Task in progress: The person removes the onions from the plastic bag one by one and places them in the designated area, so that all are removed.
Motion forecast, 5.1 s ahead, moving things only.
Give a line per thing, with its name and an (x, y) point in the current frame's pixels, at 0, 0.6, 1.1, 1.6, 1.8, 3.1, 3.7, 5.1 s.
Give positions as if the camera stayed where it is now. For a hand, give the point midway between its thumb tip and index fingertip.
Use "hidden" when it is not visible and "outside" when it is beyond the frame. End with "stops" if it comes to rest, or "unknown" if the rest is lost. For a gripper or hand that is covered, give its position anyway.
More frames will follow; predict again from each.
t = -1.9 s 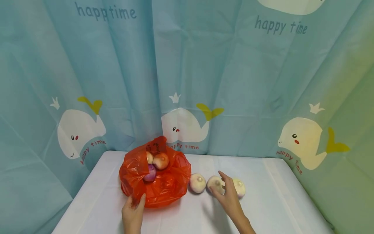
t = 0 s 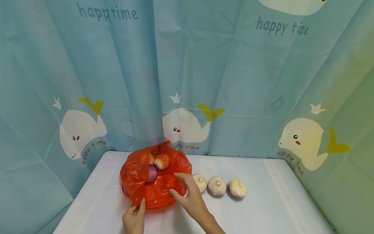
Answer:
white and purple onion: (150, 173) (150, 173) (150, 173) (150, 173) (150, 173) (150, 173) (150, 173) (150, 182)
left hand: (143, 201) (143, 201) (141, 204) (141, 208) (140, 208) (130, 200) (125, 206) (128, 211)
right hand: (171, 184) (164, 183) (159, 183) (158, 182) (157, 182) (152, 177) (152, 178) (147, 183)

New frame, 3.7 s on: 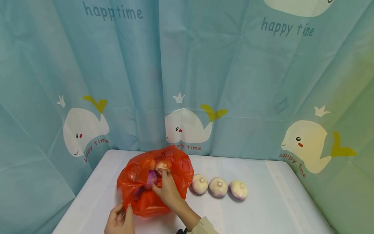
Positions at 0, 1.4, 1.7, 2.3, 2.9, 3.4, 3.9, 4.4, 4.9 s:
white and purple onion: (151, 178) (152, 181) (152, 181) (152, 181) (152, 181) (152, 183) (154, 180) (155, 184) (157, 192)
right hand: (154, 177) (148, 182) (148, 183) (147, 183) (147, 183) (148, 183) (150, 180) (149, 185) (151, 191)

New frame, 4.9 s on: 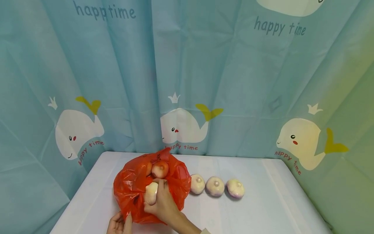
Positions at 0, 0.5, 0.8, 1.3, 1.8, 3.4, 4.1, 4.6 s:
white and purple onion: (153, 193) (154, 194) (155, 195) (156, 196) (157, 201) (188, 196) (204, 189) (213, 191)
right hand: (148, 192) (150, 192) (148, 193) (153, 196) (153, 200) (188, 194) (203, 189) (214, 191)

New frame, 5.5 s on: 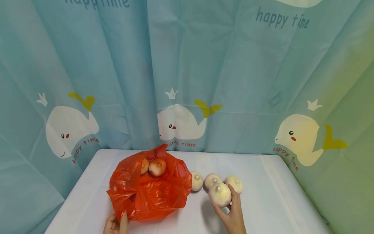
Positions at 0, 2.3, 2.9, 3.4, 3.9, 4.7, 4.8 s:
white and purple onion: (220, 194) (250, 181) (257, 185) (258, 192) (255, 190) stops
right hand: (221, 195) (252, 183) (260, 186) (262, 193) (258, 191) stops

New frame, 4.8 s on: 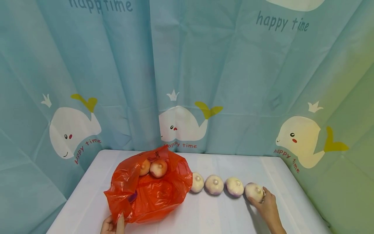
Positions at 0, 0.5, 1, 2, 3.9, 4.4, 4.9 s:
right hand: (258, 194) (259, 189) (244, 183) (217, 176) (154, 185) (145, 185) (142, 187)

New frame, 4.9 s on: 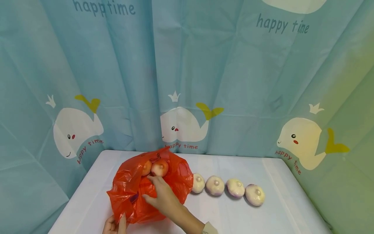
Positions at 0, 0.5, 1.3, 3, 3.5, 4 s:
right hand: (143, 187) (141, 189) (136, 198) unknown

